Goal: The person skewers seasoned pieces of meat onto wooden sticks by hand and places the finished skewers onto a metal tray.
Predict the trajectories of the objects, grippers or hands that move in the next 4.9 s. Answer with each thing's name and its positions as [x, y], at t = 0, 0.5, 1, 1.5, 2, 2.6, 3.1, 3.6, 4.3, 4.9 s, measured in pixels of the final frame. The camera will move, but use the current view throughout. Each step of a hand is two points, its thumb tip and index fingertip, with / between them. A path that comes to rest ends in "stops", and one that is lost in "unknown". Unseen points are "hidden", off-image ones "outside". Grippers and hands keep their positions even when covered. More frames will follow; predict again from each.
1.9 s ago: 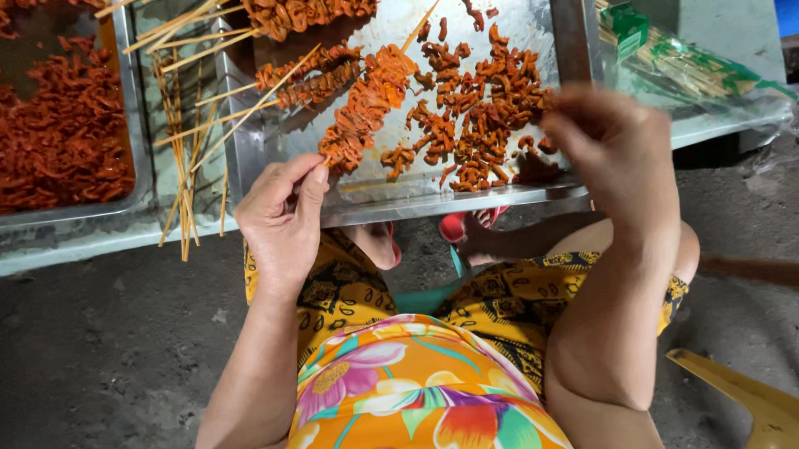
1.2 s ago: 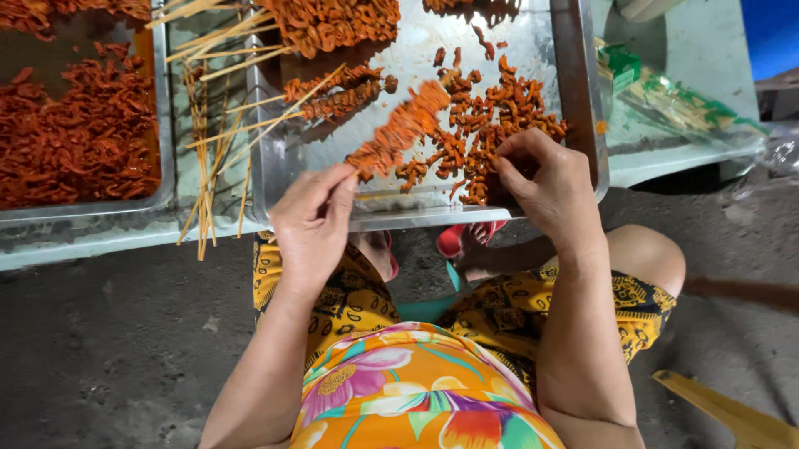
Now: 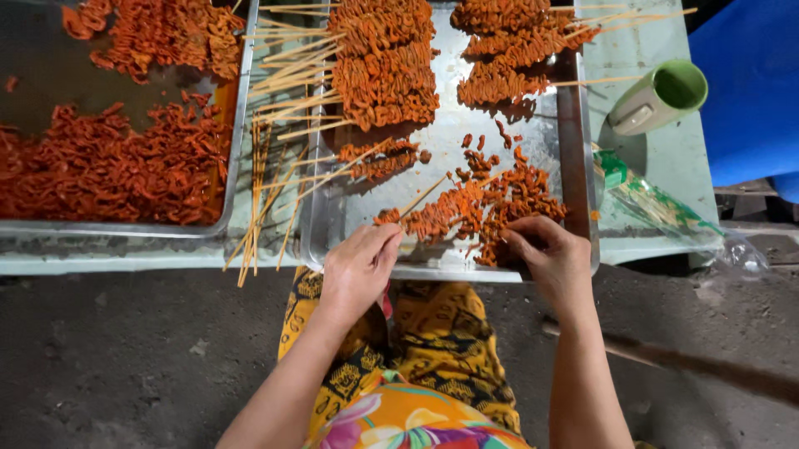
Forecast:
skewer of orange seasoned meat: [443, 213] [448, 210] [451, 220] [461, 217] [454, 221] [455, 223] [455, 217] [453, 217] stops
left hand: [397, 237]/[395, 230] [402, 240]/[402, 234] [405, 244]/[403, 239] [410, 240]/[410, 235] [411, 240]/[411, 237] [411, 240]/[411, 235] [408, 239]/[409, 232] [407, 240]/[406, 234] [402, 248]/[400, 239] [400, 248]/[398, 240]
right hand: [508, 234]/[512, 227] [512, 237]/[517, 224] [515, 237]/[517, 226] [525, 235]/[528, 226] [522, 238]/[526, 231] [525, 241]/[524, 227] [524, 236]/[525, 221] [530, 224]/[531, 212] [532, 194]/[519, 187] [535, 192]/[525, 188]

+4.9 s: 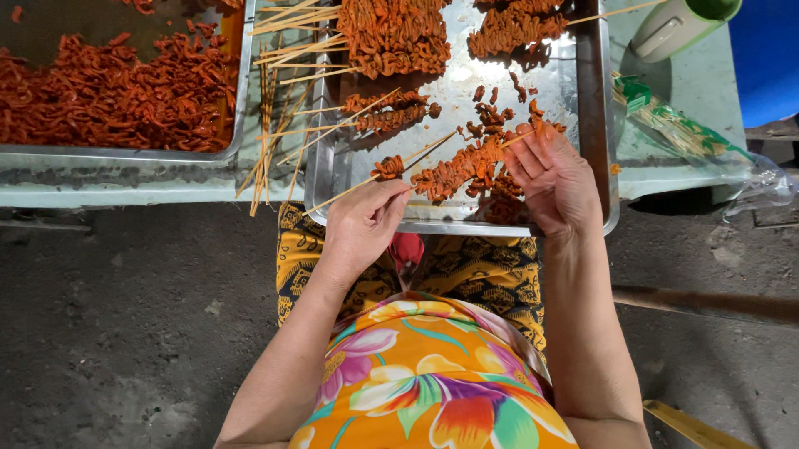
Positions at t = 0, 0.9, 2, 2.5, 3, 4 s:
skewer of orange seasoned meat: [459, 170] [468, 162] [419, 181] stops
skewer of coiled orange meat: hidden hidden hidden hidden outside [345, 97]
right hand: [553, 132]/[542, 129] [517, 141]/[515, 136] [475, 191]/[473, 177] [477, 201]/[473, 186] [474, 202]/[470, 187] [464, 198]/[463, 184]

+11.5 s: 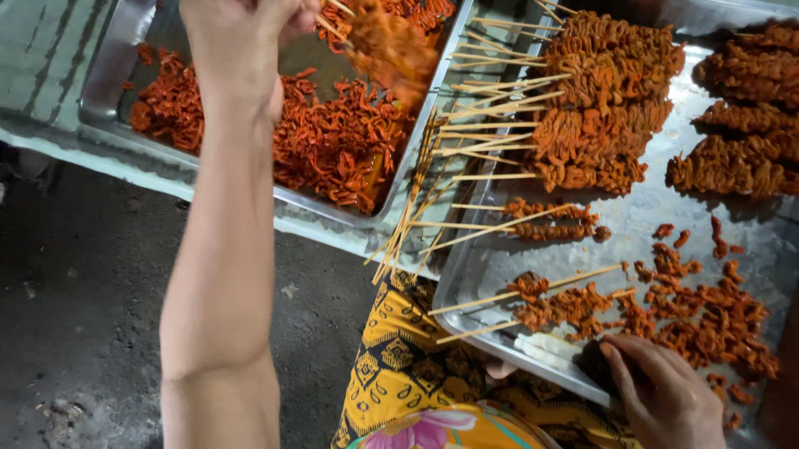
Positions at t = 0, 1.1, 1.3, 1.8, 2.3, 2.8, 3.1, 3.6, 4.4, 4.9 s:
skewer of tightly folded orange meat: [397, 44] [568, 284] [576, 296] [574, 318] [583, 328] [573, 300] [576, 303] [581, 307] [605, 335] [571, 352]
skewer of loosely threaded orange meat: [390, 66] [547, 300] [554, 314] [563, 330] [563, 337] [567, 320] [568, 321] [574, 326] [600, 332] [574, 342]
left hand: outside [461, 250]/[462, 239] [469, 265]/[470, 251] [495, 302]/[500, 289] [488, 297]/[496, 290] [460, 268]/[466, 263] [468, 274]/[473, 269] [474, 277]/[480, 273] [493, 302]/[496, 295] [475, 346]/[479, 323]
right hand: [610, 353]/[615, 336] [607, 339]/[613, 329] [613, 335]/[619, 325] [626, 331]/[631, 320] [635, 331]/[638, 316] [629, 352]/[629, 327] [622, 358]/[627, 326] [634, 346]/[632, 337] [655, 345]/[657, 331] [623, 344]/[621, 330]

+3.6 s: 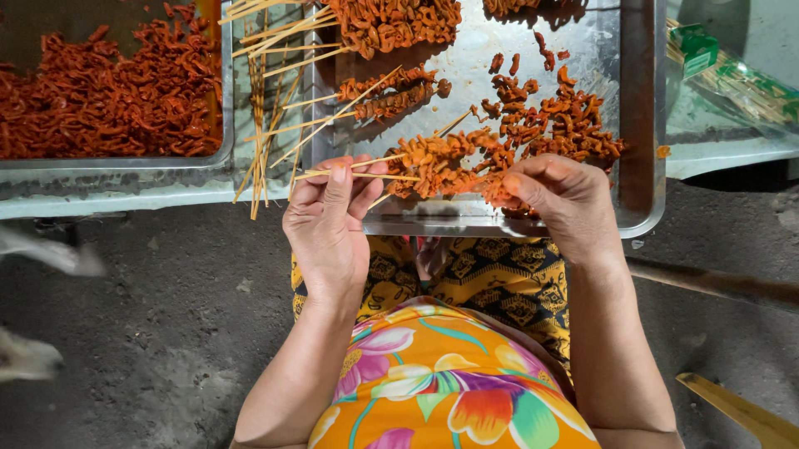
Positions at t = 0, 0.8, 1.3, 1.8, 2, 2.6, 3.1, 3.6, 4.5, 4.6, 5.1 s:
skewer of tightly folded orange meat: [434, 152] [461, 166] [445, 198] stops
skewer of loosely threaded orange meat: [452, 181] [474, 175] [473, 203] [466, 204] [469, 191] [491, 173] [491, 172] [484, 172] [439, 157] stops
left hand: [338, 171]/[346, 166] [362, 185]/[364, 179] [368, 236]/[360, 212] [421, 235]/[420, 223] [423, 223]/[420, 215] [451, 209]/[446, 201] [453, 209]/[448, 201] [443, 207]/[441, 198] [406, 198]/[401, 189] stops
right hand: [514, 178]/[512, 173] [530, 169]/[530, 158] [510, 185]/[508, 174] [507, 187]/[504, 173] [525, 176]/[517, 140] [492, 178]/[480, 166] [538, 162]/[522, 128] [540, 140]/[523, 126] [675, 156]/[668, 126] [696, 163]/[701, 141] [509, 165]/[514, 156]

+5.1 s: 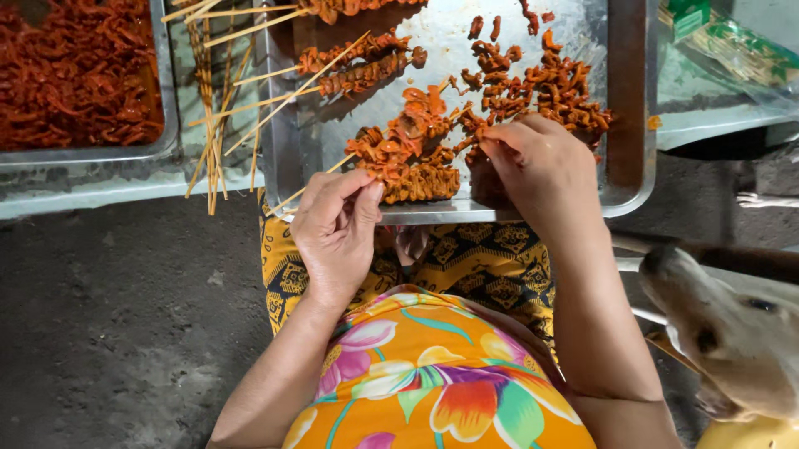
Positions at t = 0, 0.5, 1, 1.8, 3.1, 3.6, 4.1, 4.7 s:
skewer of loosely threaded orange meat: [407, 133] [405, 132] [403, 131] [406, 135] [419, 136] [422, 137] stops
right hand: [486, 144]/[491, 134] [473, 159]/[468, 141] [592, 125]/[602, 123] [751, 226]/[775, 195] [549, 136]/[549, 119] [565, 133]/[564, 113] [549, 139]/[552, 129] [557, 153]/[553, 126]

